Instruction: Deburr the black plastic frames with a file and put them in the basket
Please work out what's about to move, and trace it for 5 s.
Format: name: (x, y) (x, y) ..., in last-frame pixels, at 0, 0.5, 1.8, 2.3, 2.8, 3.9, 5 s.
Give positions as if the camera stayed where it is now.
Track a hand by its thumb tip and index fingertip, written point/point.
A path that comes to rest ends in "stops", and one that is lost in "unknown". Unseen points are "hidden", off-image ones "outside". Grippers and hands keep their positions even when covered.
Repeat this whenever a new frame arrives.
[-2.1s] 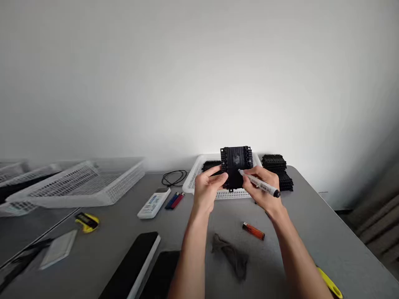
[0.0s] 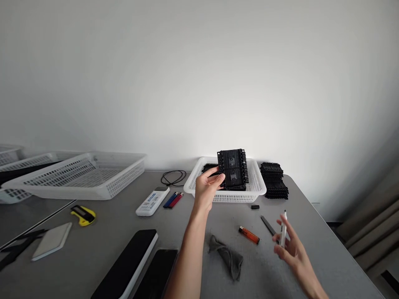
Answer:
black plastic frame: (233, 169) (222, 162) (245, 169) (233, 168) (231, 170) (235, 170) (235, 170)
white marker pen: (283, 232) (278, 252) (280, 262) stops
black plastic frame: (276, 185) (276, 185) (276, 185) (276, 185) (276, 185) (279, 186) (256, 214)
left hand: (227, 173)/(222, 167) (218, 169)/(211, 163) (232, 169)/(230, 167) (226, 165)/(224, 164) unknown
right hand: (278, 241)/(283, 215) (284, 268)/(272, 250) (259, 167)/(261, 177) unknown

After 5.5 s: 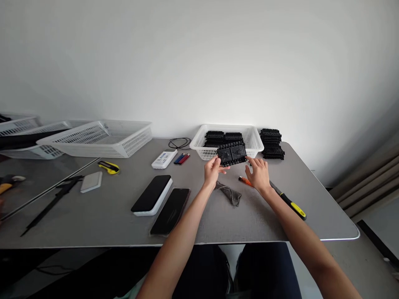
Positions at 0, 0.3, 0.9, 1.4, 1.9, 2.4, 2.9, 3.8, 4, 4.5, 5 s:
black plastic frame: (232, 154) (231, 156) (234, 160) (237, 163) (241, 163) stops
orange lighter: (246, 181) (244, 180) (249, 173) (259, 163) stops
left hand: (220, 158)/(221, 156) (219, 160)/(220, 156) (222, 162)/(224, 159) (224, 164)/(226, 161) (228, 166)/(229, 162) stops
right hand: (247, 167)/(245, 158) (245, 173)/(246, 167) (249, 173)/(249, 173) (252, 161)/(252, 166) (253, 160)/(253, 165) stops

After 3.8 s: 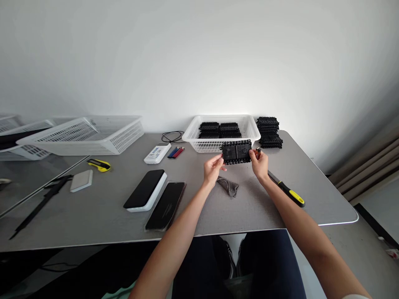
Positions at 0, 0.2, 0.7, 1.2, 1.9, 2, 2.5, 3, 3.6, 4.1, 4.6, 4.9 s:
orange lighter: (258, 154) (258, 154) (258, 153) (258, 154) (258, 154) (257, 154) (247, 162) (235, 172) (233, 169) (237, 168) (247, 161) (253, 160)
left hand: (224, 159)/(224, 154) (224, 159)/(224, 154) (222, 158)/(223, 154) (222, 158)/(223, 154) (224, 159)/(224, 154) (225, 159)/(224, 154) (223, 158)/(221, 154) (226, 160)/(225, 155) (229, 164)/(231, 159) (230, 162)/(231, 158) (228, 161)/(226, 157) (225, 160)/(224, 156)
right hand: (251, 150)/(250, 155) (250, 150)/(250, 155) (250, 150)/(250, 156) (251, 150)/(250, 155) (251, 150)/(250, 156) (250, 151)/(249, 155) (243, 154)/(244, 161) (233, 167)/(233, 171) (233, 163)/(233, 168) (237, 161)/(237, 166) (247, 155)/(248, 160) (253, 152)/(253, 157)

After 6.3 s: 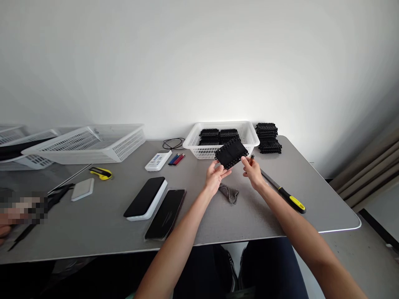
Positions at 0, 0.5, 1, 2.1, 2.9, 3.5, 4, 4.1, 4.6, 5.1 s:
black plastic frame: (231, 153) (237, 166) (233, 163) (240, 164) (240, 163) (225, 158) (231, 162) (232, 163) (235, 160) (233, 160)
orange lighter: (252, 159) (254, 160) (249, 163) (240, 170) (240, 170) (252, 160) (254, 161) (255, 161) (258, 160) (248, 166)
left hand: (225, 165)/(223, 161) (229, 167)/(230, 163) (227, 167)/(226, 160) (233, 172)/(233, 164) (233, 172)/(232, 163) (222, 165)/(217, 161) (223, 163)/(223, 163) stops
right hand: (242, 157)/(246, 161) (245, 157)/(245, 161) (245, 161)/(245, 168) (239, 168)/(240, 172) (239, 166)/(241, 171) (242, 159)/(247, 161) (244, 160)/(243, 163) (245, 160)/(244, 162) (247, 158)/(246, 161) unknown

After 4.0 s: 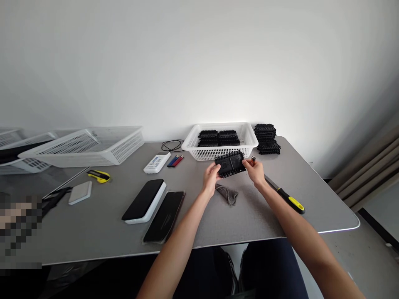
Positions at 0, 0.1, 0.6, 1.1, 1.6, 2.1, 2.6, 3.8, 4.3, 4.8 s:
black plastic frame: (230, 164) (232, 164) (234, 162) (232, 161) (240, 162) (242, 163) (241, 163) (242, 164) (229, 159) (226, 156)
orange lighter: (253, 162) (254, 162) (257, 160) (247, 167) (234, 174) (234, 174) (237, 173) (236, 175) (250, 162) (259, 160)
left hand: (222, 165)/(222, 165) (222, 165)/(221, 166) (225, 166)/(222, 165) (224, 167)/(222, 165) (228, 170)/(229, 167) (228, 171)/(230, 167) (228, 170)/(230, 167) (230, 171)/(231, 167) (221, 165)/(220, 164) (220, 165)/(216, 165)

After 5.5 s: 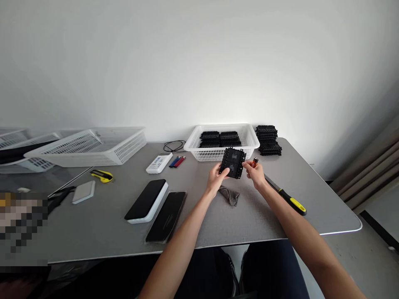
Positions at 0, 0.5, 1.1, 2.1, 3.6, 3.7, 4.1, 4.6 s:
black plastic frame: (233, 163) (233, 164) (230, 162) (240, 163) (227, 162) (224, 160) stops
orange lighter: (255, 163) (253, 164) (243, 175) (242, 172) (247, 163) (245, 167) (239, 177) (239, 180)
left hand: (230, 169)/(227, 165) (227, 167)/(225, 165) (226, 168)/(225, 165) (232, 174)/(232, 169) (221, 166)/(219, 165) stops
right hand: (242, 163)/(245, 166) (242, 162)/(245, 166) (243, 160)/(238, 167) (241, 169)/(242, 173) (242, 161)/(243, 166) (238, 168)/(242, 171) (237, 181)/(239, 182) (246, 158)/(236, 166)

